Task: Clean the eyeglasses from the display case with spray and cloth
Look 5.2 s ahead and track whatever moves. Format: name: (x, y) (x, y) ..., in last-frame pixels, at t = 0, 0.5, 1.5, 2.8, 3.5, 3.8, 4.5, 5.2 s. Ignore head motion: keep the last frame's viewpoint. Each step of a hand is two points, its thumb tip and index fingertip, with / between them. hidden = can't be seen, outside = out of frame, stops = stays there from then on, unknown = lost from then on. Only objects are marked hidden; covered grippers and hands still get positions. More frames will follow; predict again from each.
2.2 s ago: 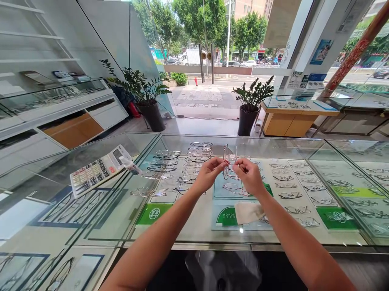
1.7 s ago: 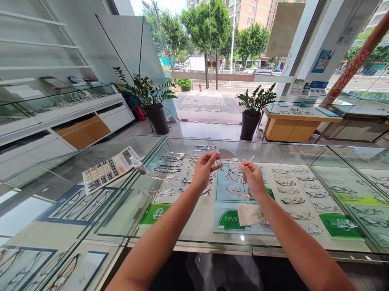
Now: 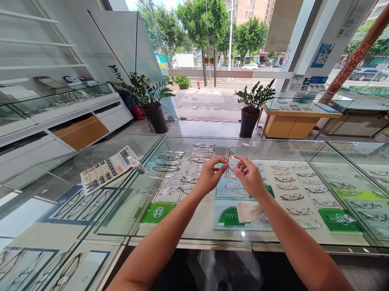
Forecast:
thin-framed eyeglasses: (230, 161) (234, 163) (244, 157) (230, 168) (235, 163) (237, 160) (240, 161) (249, 155)
small white spray bottle: (137, 166) (137, 166) (138, 170) (215, 168) (220, 173) (199, 163) (110, 191) (113, 193)
left hand: (230, 165)/(229, 167) (232, 168)/(231, 167) (147, 165)/(138, 165) (217, 159)/(217, 173) (227, 167)/(219, 181) (204, 163)/(206, 171) (122, 191)/(116, 188) (113, 194)/(90, 195)
right hand: (235, 167)/(234, 156) (228, 173)/(227, 165) (242, 163)/(239, 159) (231, 174)/(222, 175) (238, 165)/(230, 164) (243, 164)/(233, 162) (246, 163)/(236, 160) (252, 157)/(243, 155)

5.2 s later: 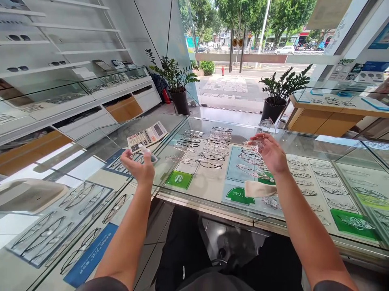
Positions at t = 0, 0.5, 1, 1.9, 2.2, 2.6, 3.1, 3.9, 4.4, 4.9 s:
thin-framed eyeglasses: (262, 137) (261, 138) (264, 135) (264, 135) (258, 137) (248, 143) (243, 143) stops
beige cleaning cloth: (260, 190) (261, 189) (264, 187) (240, 174) (223, 149) (235, 139) stops
left hand: (148, 153)/(134, 151) (251, 200)/(249, 194) (252, 191)/(251, 191) (249, 156)/(238, 166) (233, 130)/(225, 137) (235, 125)/(228, 134) (235, 131)/(229, 137) (239, 139)/(237, 138) (241, 140)/(239, 134) (241, 140)/(239, 137)
right hand: (265, 139)/(257, 137) (266, 137)/(260, 135) (265, 137)/(259, 135) (266, 137)/(258, 135) (261, 140)/(253, 138) (253, 145)/(245, 145) (247, 145)/(239, 150) (244, 146)/(238, 154) stops

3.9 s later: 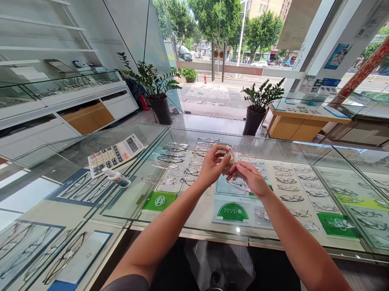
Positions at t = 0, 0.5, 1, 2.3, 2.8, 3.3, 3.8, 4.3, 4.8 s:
left hand: (231, 155)/(227, 153) (233, 156)/(229, 149) (233, 156)/(230, 152) (232, 157)/(229, 158) (232, 159)/(225, 158) (232, 160)/(226, 157) (232, 159)/(226, 156) (234, 159)/(229, 157) (235, 159)/(234, 165)

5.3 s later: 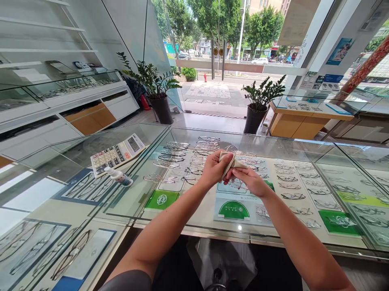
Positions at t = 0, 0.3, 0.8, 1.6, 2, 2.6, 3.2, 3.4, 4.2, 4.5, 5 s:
thin-framed eyeglasses: (234, 167) (234, 164) (233, 168) (232, 167) (243, 157) (242, 157) (243, 157) (244, 157) (241, 157) stops
beige cleaning cloth: (229, 163) (229, 163) (228, 162) (229, 162) (228, 160) (236, 174) (238, 174) (239, 174) (237, 169) (234, 169) (233, 169)
left hand: (232, 154)/(228, 163) (230, 154)/(232, 165) (236, 158)/(232, 163) (228, 149)/(229, 161) (223, 145)/(228, 153) (240, 160)/(240, 171) (244, 166)/(244, 170) (245, 165)/(242, 173) (247, 166)/(243, 164) (243, 162)/(241, 164) (236, 157)/(236, 166)
right hand: (233, 170)/(227, 180) (237, 167)/(233, 178) (234, 170)/(231, 179) (233, 169)/(230, 175) (248, 156)/(243, 161) (245, 157)/(241, 160) (247, 155)/(245, 158) (248, 155)/(246, 158) (245, 156)/(241, 158) (243, 157)/(237, 156) (241, 160)/(234, 155)

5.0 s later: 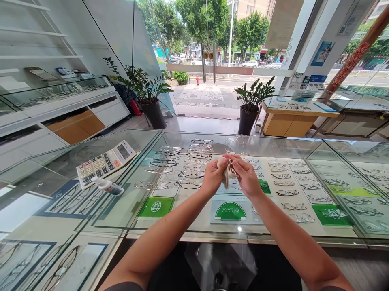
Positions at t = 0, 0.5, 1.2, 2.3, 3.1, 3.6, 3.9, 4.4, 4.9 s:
left hand: (228, 158)/(228, 167) (225, 154)/(229, 163) (227, 157)/(230, 165) (236, 170)/(236, 166) (235, 169)/(235, 168) (236, 166)/(235, 162) (230, 159)/(231, 166) (237, 168)/(236, 165) (228, 157)/(232, 165)

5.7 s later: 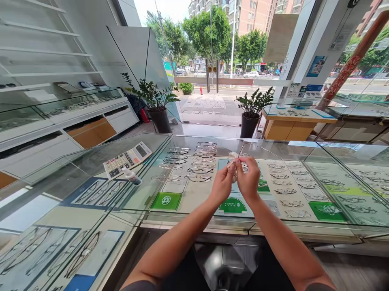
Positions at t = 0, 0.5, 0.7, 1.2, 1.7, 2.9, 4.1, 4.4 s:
thin-framed eyeglasses: (238, 158) (286, 178) (308, 192) (298, 203) (243, 195) (233, 185) (206, 199) (209, 195)
beige cleaning cloth: (233, 168) (266, 204) (286, 195) (284, 202) stops
left hand: (236, 164)/(240, 167) (261, 184)/(264, 194) (283, 178)/(285, 188) (264, 185)/(264, 170) (238, 209)/(229, 178) (213, 194)/(197, 182) (207, 208)/(197, 189) (199, 207)/(190, 193)
right hand: (238, 160)/(236, 162) (288, 175)/(286, 176) (307, 190)/(304, 191) (298, 201)/(294, 206) (251, 200)/(252, 208) (245, 184)/(241, 183) (214, 201)/(214, 203) (212, 197)/(211, 199)

